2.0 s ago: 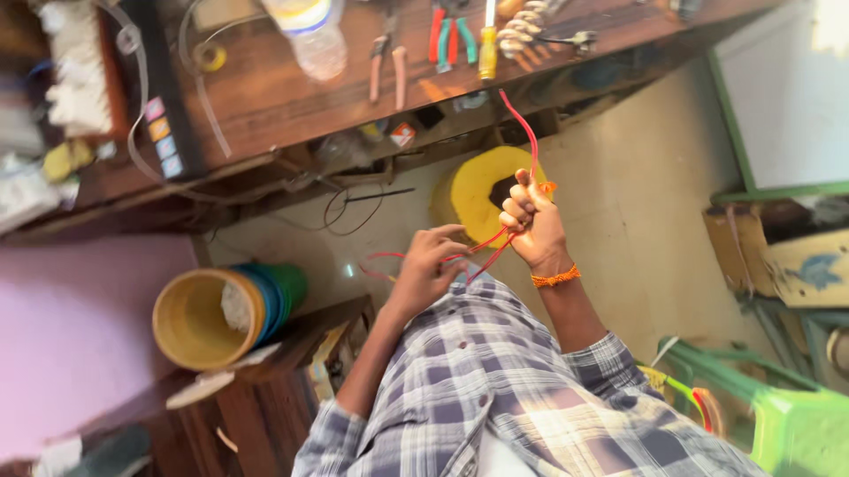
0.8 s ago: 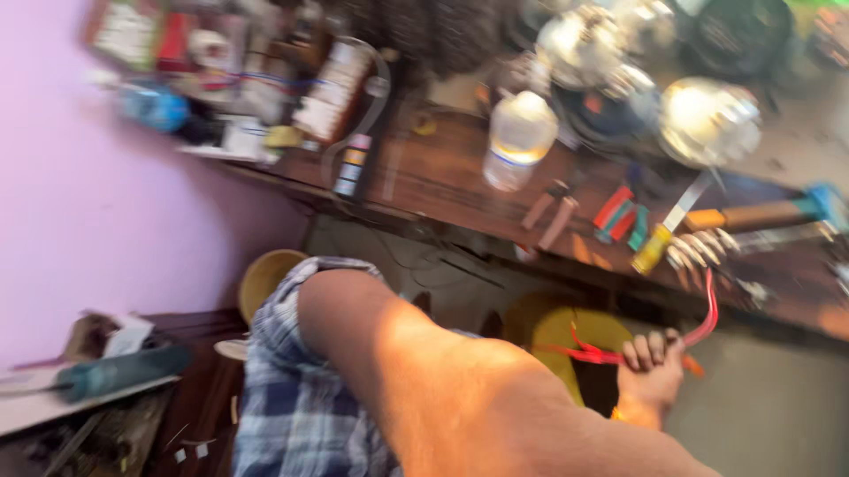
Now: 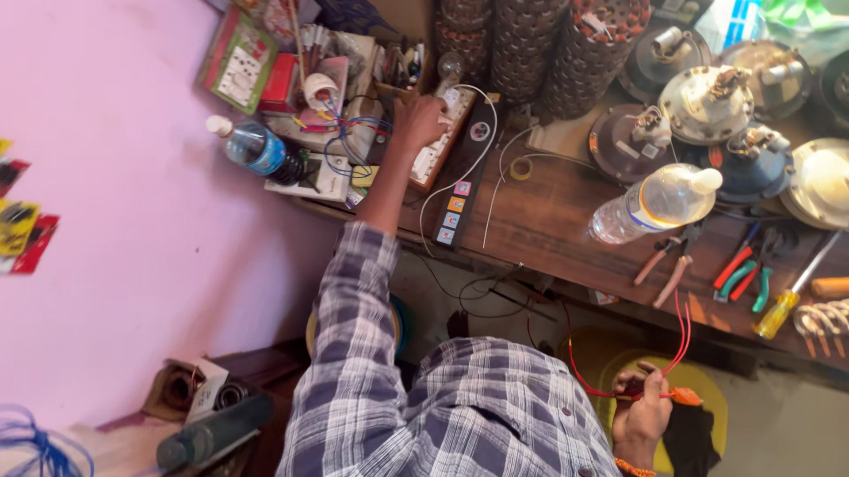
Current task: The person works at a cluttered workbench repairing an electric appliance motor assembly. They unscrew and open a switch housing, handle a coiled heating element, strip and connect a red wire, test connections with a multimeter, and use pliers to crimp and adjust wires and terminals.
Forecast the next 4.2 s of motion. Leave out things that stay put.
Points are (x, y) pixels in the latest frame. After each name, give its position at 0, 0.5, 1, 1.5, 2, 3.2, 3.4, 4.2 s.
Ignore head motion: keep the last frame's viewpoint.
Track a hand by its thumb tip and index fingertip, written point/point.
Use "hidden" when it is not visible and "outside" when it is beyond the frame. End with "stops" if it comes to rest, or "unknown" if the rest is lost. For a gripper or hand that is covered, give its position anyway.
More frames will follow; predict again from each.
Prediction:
red test wire with orange plug: (637, 394) (634, 407) (648, 357) (555, 277) (504, 295) (409, 286) (427, 302) (414, 294)
left hand: (453, 127)/(445, 109) (437, 110)/(440, 110) (439, 131)/(426, 114) (546, 252)/(559, 250) (453, 226)/(454, 222) (313, 282)/(321, 277) (329, 270)/(340, 267) (322, 274)/(334, 270)
right hand: (660, 373)/(643, 365) (666, 397)/(651, 386) (656, 336)/(635, 333) (553, 296)/(544, 288) (593, 335)/(597, 318) (436, 133)/(440, 120) (429, 127)/(434, 118) (449, 121)/(437, 106)

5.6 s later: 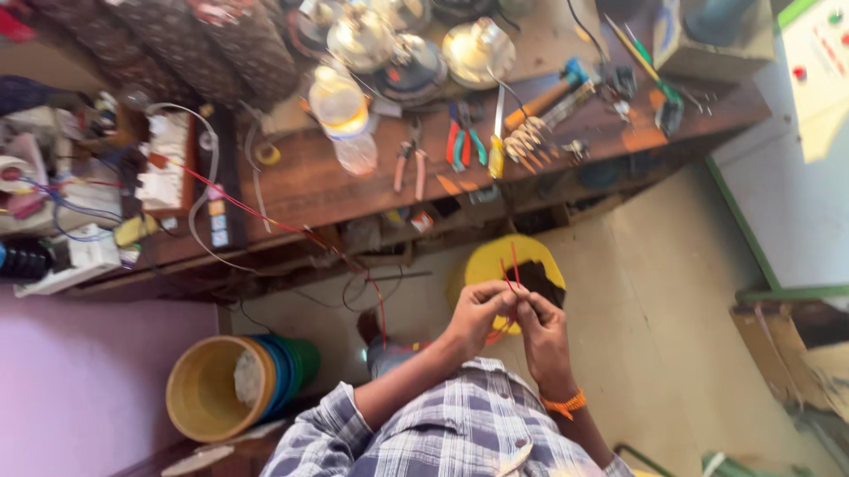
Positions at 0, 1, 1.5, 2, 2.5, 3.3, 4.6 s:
red test wire with orange plug: (381, 305) (476, 312) (496, 321) (604, 301) (600, 256) (571, 186) (569, 170)
left hand: (511, 297)/(519, 297) (585, 296)/(594, 308) (591, 272)/(600, 278) (760, 286)/(760, 289) (693, 229)/(696, 229) (568, 207)/(563, 208) (591, 189)/(584, 191)
right hand: (523, 300)/(511, 294) (655, 314)/(651, 312) (676, 309)/(668, 309) (786, 312)/(780, 311) (830, 253)/(836, 250) (669, 96)/(668, 95) (641, 78)/(642, 75)

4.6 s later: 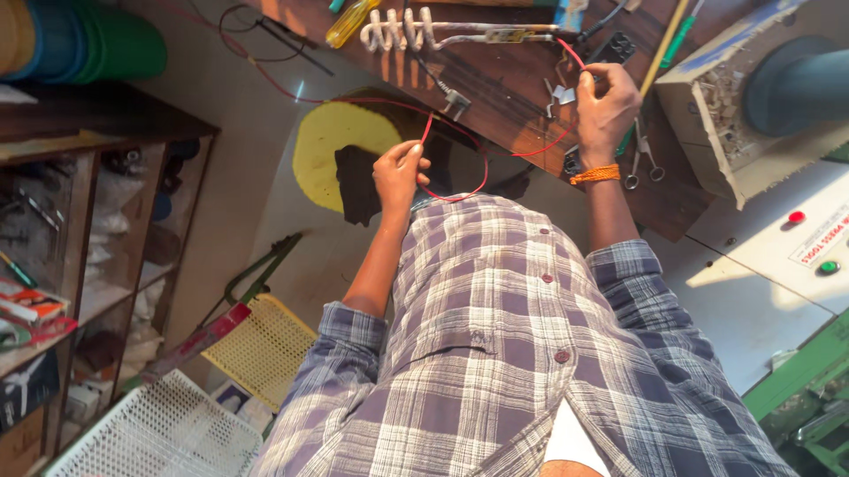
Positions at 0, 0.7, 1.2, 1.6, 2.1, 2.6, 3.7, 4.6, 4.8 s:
left hand: (419, 147)/(419, 142) (434, 147)/(436, 143) (430, 146)/(433, 141) (429, 145)/(432, 141) (433, 143)/(437, 139) (433, 142)/(437, 138) (444, 139)/(448, 136) (449, 143)/(453, 139) (448, 145)/(453, 140)
right hand: (585, 74)/(590, 70) (588, 75)/(591, 73) (610, 120)/(613, 117) (591, 112)/(594, 111) (594, 110)/(600, 106) (593, 107)/(598, 101) (509, 67)/(510, 56) (511, 73)/(512, 63) (513, 73)/(513, 60)

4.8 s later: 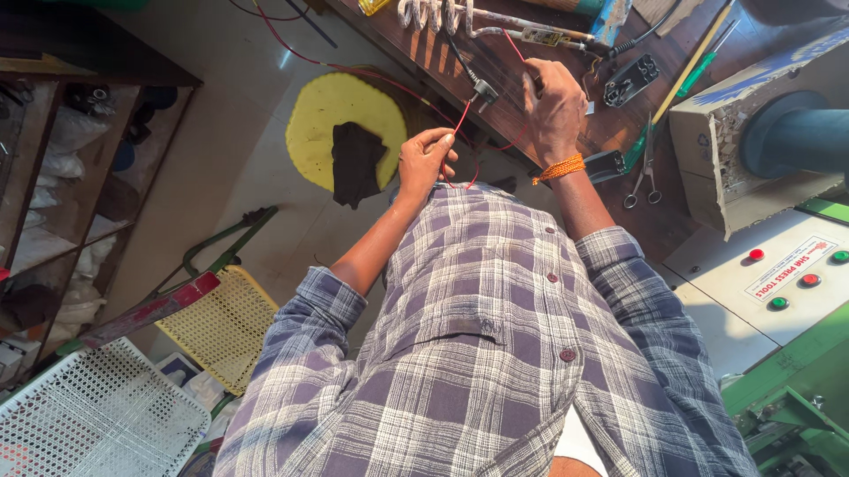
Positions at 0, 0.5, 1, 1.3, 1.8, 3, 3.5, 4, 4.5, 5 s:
red test wire with orange plug: (424, 102) (427, 103) (427, 100) (426, 100) (425, 99) (413, 90) (352, 144) (303, 108) (145, 16) outside
left hand: (449, 137)/(454, 132) (453, 138)/(456, 133) (451, 137)/(455, 133) (451, 137)/(456, 133) (451, 135)/(456, 131) (506, 177)/(514, 171) (426, 261)/(441, 251) (298, 220)/(305, 209) outside outside
right hand: (526, 75)/(529, 62) (530, 74)/(534, 61) (523, 79)/(525, 65) (530, 77)/(533, 66) (537, 79)/(539, 69) (522, 180)/(522, 179) (417, 280)/(418, 271) (249, 197)/(244, 189) (157, 80)/(149, 70) outside

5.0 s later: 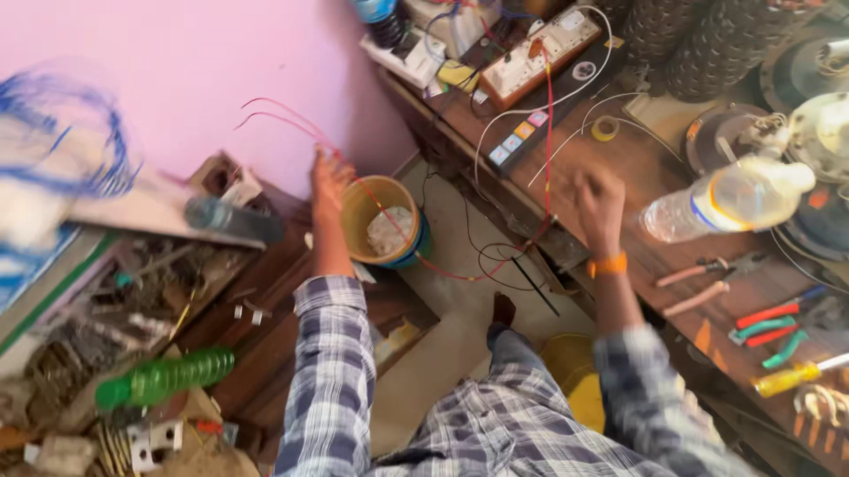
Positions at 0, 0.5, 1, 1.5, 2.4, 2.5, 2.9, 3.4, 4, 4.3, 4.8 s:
red test wire with orange plug: (451, 274) (534, 254) stops
pink-handled pliers: (710, 276) (710, 276) (710, 276) (710, 276) (710, 276) (710, 276) (710, 276) (710, 276) (711, 277) (758, 282) outside
left hand: (315, 127)/(321, 126) (378, 252)/(349, 237) (438, 338)/(443, 325) (553, 407)/(562, 402) outside outside outside (796, 456)/(797, 451) (699, 291)/(697, 274) (736, 302)/(726, 294) outside
right hand: (576, 171)/(576, 174) (547, 44)/(545, 23) (526, 296)/(513, 279) outside outside outside outside outside outside outside outside

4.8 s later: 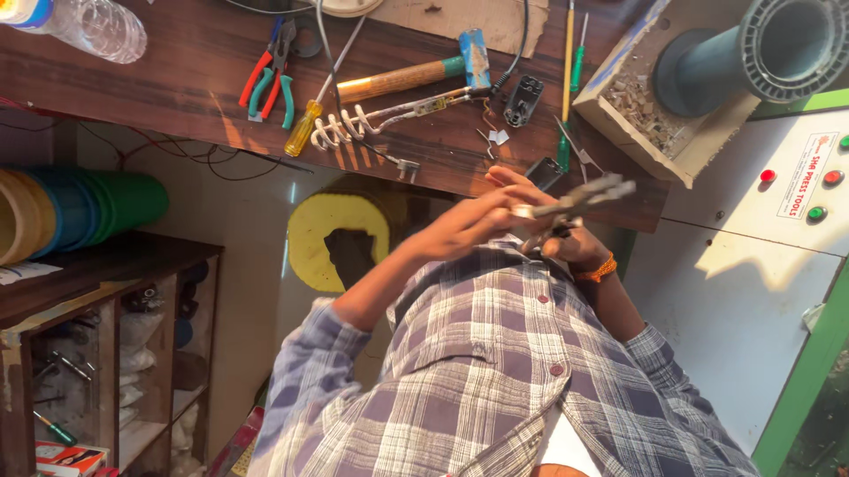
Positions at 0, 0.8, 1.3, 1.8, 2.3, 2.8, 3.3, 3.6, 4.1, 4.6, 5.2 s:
pink-handled pliers: (564, 212) (644, 237) (646, 252) (616, 235) (601, 144) (573, 116) (576, 118) (570, 116) (574, 117) (581, 125) (592, 141)
coiled immersion heater with cord: (391, 117) (385, 112) (383, 113) (391, 121) (401, 122) (412, 128) (415, 127) (415, 127) (415, 126) (423, 133) (425, 140)
left hand: (506, 214)/(524, 210) (456, 93)/(452, 90) (457, 91)/(453, 83) (468, 91)/(468, 79) (485, 98)/(483, 81) (497, 110)/(491, 91) (494, 114)/(491, 95) (495, 114)/(492, 96) (494, 112)/(494, 92) (500, 131)/(503, 114) (498, 142)/(508, 124)
right hand: (557, 257)/(506, 196) (633, 221)/(634, 208) (631, 233)/(625, 227) (583, 267)/(589, 234) (641, 184)/(596, 165) (649, 127)/(573, 138) (653, 123)/(572, 140) (646, 116)/(572, 141) (653, 118)/(588, 146) (635, 99)/(584, 156) (647, 144)/(599, 170)

